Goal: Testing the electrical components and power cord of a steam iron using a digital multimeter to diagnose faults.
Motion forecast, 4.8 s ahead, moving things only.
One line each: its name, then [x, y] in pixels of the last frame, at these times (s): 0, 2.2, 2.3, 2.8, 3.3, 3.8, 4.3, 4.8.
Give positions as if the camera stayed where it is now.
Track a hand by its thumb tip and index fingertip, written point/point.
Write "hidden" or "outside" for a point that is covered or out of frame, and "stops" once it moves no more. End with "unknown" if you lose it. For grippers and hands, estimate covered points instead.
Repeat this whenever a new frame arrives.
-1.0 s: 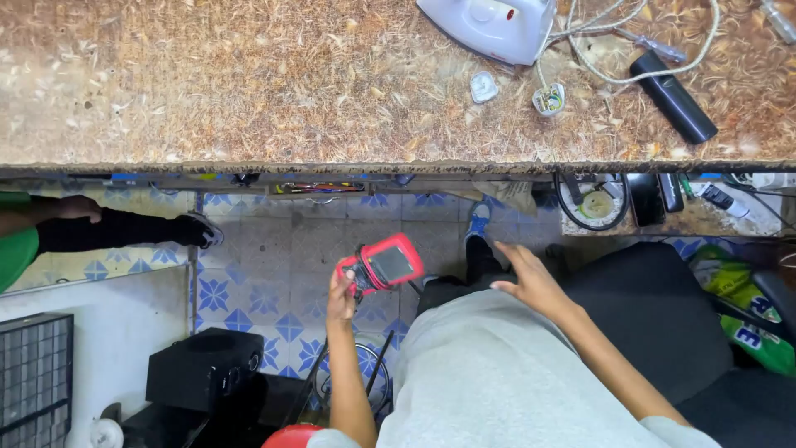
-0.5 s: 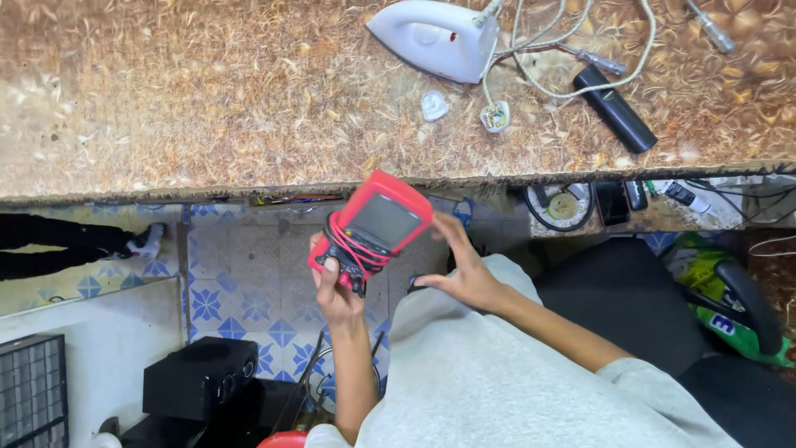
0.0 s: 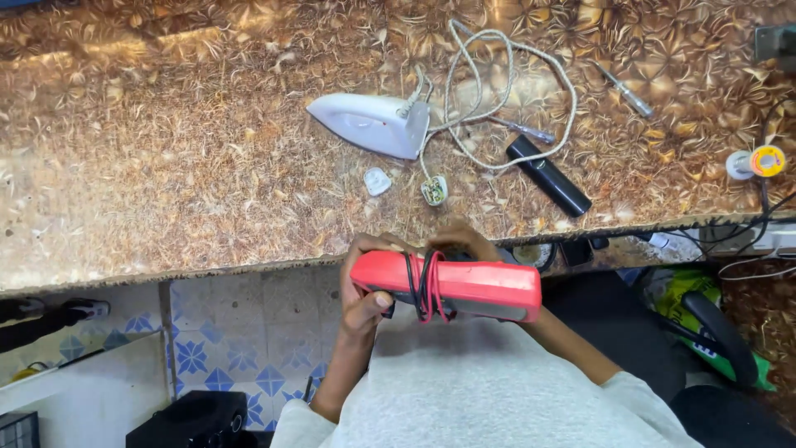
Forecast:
red digital multimeter: [445, 287] [306, 205] [306, 200] [298, 206] [302, 210] stops
red test probe with lead: [432, 287] [578, 183] [533, 185] [471, 218] [435, 222] [418, 247] [384, 253] [387, 217]
black test probe with lead: [417, 285] [590, 165] [541, 171] [492, 210] [459, 217] [410, 249] [381, 258] hidden
left hand: [386, 299]/[391, 249] [324, 239]/[301, 239] [331, 236]/[303, 235] [295, 229]/[284, 214] [303, 227]/[296, 219] [304, 230]/[294, 222] [311, 222]/[317, 244] [315, 220]/[314, 239]
right hand: [444, 276]/[430, 236] [588, 174]/[561, 161] [575, 165]/[521, 176] [463, 212]/[454, 211] [432, 221]/[420, 215] [374, 258]/[391, 253] [360, 250]/[337, 230] [353, 238]/[340, 235]

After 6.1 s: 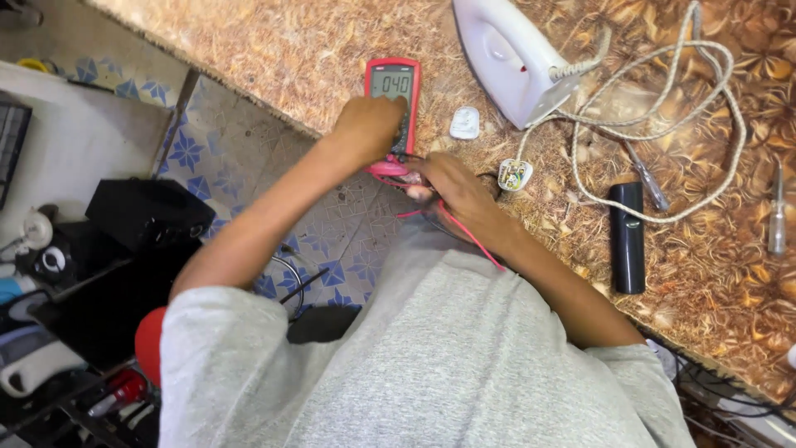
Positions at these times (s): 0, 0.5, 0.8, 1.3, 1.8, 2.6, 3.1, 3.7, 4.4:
red test probe with lead: [445, 214] [601, 221] [643, 208] [589, 167] [593, 189] [575, 139] [581, 140] [583, 140] [616, 150]
black test probe with lead: hidden [543, 244] [453, 200] [466, 200] [466, 200] [466, 192] [461, 187] [460, 182] [453, 174]
left hand: [391, 134]/[395, 118] [522, 241]/[541, 230] [463, 199]/[471, 197] [488, 205]/[492, 206] [489, 204]/[493, 203] [493, 192]/[484, 184] [488, 189]/[481, 182] [489, 185]/[480, 179] [477, 173]/[474, 171]
right hand: [405, 192]/[404, 168] [509, 271]/[521, 188] [640, 249]/[600, 233] [537, 235]/[531, 218] [546, 231]/[539, 224] [544, 171]/[534, 161] [545, 172]/[538, 167] [547, 173]/[539, 169] [584, 189]/[572, 182]

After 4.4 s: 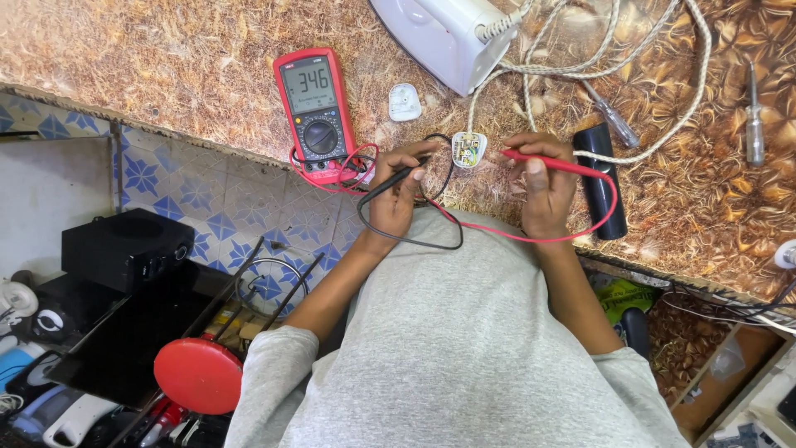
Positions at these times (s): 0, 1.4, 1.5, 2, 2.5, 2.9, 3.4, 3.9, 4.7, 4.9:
red test probe with lead: [547, 163] [545, 180] stops
black test probe with lead: [393, 179] hidden hidden hidden hidden [411, 141] stops
white three-pin plug: [468, 149] [468, 149] [468, 149] [468, 149] [468, 149] [469, 148] [470, 146] [477, 146] [488, 153] [487, 153]
white plug cover: [404, 102] [480, 140] [486, 147] [433, 145] [433, 134] [480, 165] [526, 147] [522, 148] [535, 153] [529, 157]
left hand: [420, 168]/[417, 166] [479, 163]/[472, 105] [487, 171]/[475, 115] [440, 156]/[418, 124] [437, 148]/[418, 111] [471, 176]/[463, 122] [463, 166]/[446, 127] [490, 174]/[471, 122] [489, 179]/[488, 122] [487, 177]/[489, 124]
right hand: [539, 159]/[526, 150] [446, 211]/[438, 193] [445, 216]/[436, 198] [455, 192]/[447, 188] [489, 165]/[483, 150] [477, 176]/[467, 146] [531, 146]/[527, 128] [530, 149]/[534, 135] [541, 148]/[550, 127] [528, 149]/[533, 127]

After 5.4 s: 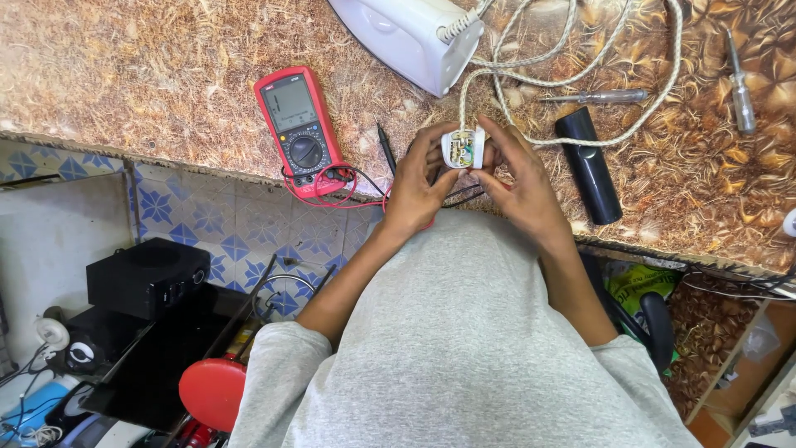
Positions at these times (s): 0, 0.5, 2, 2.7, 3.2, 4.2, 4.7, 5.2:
white three-pin plug: [460, 149] [465, 151] [444, 151] [442, 163] stops
white plug cover: [479, 147] [470, 151] [440, 146] hidden hidden [434, 153] stops
clear-handled tester screwdriver: [599, 97] [599, 97] [599, 97] [599, 97] [595, 103] [498, 194] [498, 199] [497, 190]
left hand: [461, 173]/[456, 122] [456, 174]/[463, 123] [461, 133]/[467, 124] [443, 127]/[459, 152] [444, 128]/[460, 158] [459, 130]/[470, 158] stops
right hand: [473, 175]/[477, 116] [467, 174]/[474, 123] [455, 158]/[454, 147] [632, 98]/[636, 82] [601, 104]/[603, 100] [497, 205]/[505, 195] [497, 209]/[501, 195] [503, 202]/[515, 192]

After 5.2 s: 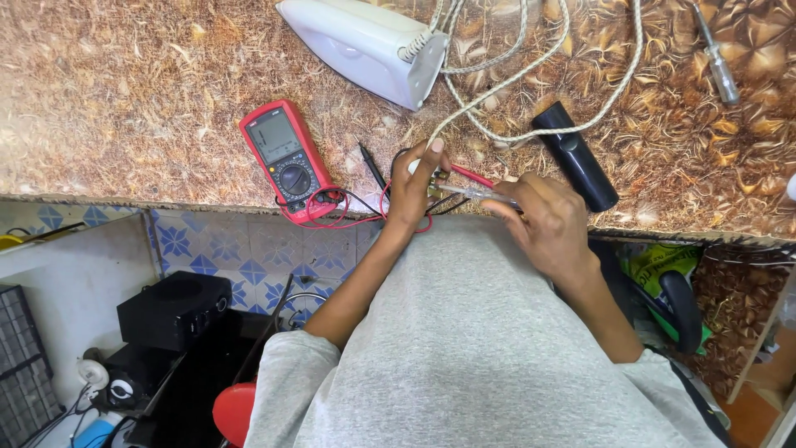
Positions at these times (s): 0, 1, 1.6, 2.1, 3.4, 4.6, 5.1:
white three-pin plug: [425, 174] [422, 176] [439, 182] [440, 181] [452, 192] [448, 192] [397, 159]
white plug cover: [414, 167] [409, 168] [432, 176] [429, 171] [447, 189] [442, 185] [435, 181]
clear-handled tester screwdriver: [479, 194] [474, 195] [479, 212] [483, 213] [482, 223] [476, 223] [666, 95]
left hand: [434, 142]/[447, 168] [427, 144]/[441, 170] [457, 156]/[462, 180] [451, 147]/[465, 179] [483, 169]/[470, 194] [473, 166]/[472, 194] [415, 150]/[408, 145]
right hand: [486, 205]/[496, 194] [484, 213]/[496, 196] [480, 222]/[490, 215] [487, 226]/[495, 220] [491, 228]/[478, 219] [477, 234]/[462, 208] [638, 94]/[634, 83]

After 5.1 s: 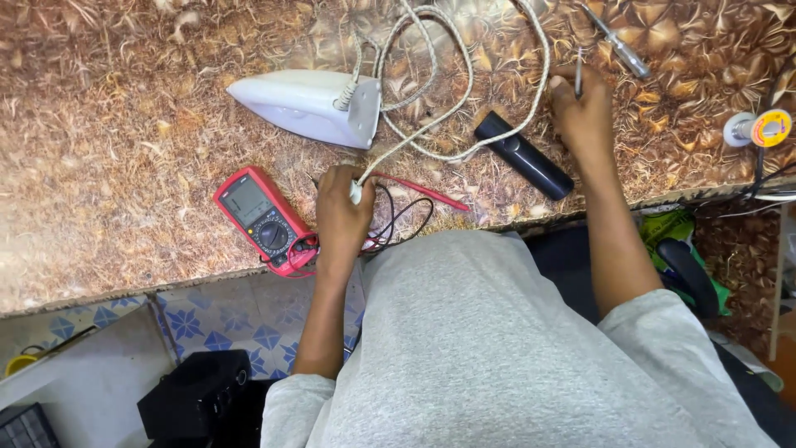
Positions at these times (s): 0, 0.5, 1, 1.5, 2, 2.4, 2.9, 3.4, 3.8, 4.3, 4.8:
white plug cover: [384, 202] [368, 200] [347, 196] stops
clear-handled tester screwdriver: [578, 78] [498, 182] [480, 153] [464, 127] [449, 103] [487, 156] [490, 192] [488, 211] [500, 199] [505, 200] [511, 197]
braided white power cord: [466, 81] [470, 102] [416, 128] [390, 158] [397, 153] [403, 152] [394, 163] [387, 168] stops
white steam iron: [313, 107] [313, 107] [313, 107] [313, 107] [313, 107] [309, 102] [310, 118] [301, 120] stops
left hand: [371, 180]/[365, 177] [373, 183]/[373, 172] [417, 213]/[432, 161] [288, 215]/[317, 170] [300, 247]/[325, 205] [315, 196]/[269, 156] [434, 209]/[426, 163] [432, 213]/[437, 200] [435, 214]/[442, 201] [435, 218]/[442, 204] [448, 223]/[449, 207]
right hand: [557, 84]/[551, 75] [479, 194]/[461, 185] [425, 252]/[424, 247] [422, 254]/[408, 241] [423, 97]/[408, 82] [443, 152]/[423, 160] [442, 193]/[426, 207] [435, 197]/[422, 193] [453, 196]/[444, 195] [455, 202]/[450, 200] [467, 202]/[460, 201]

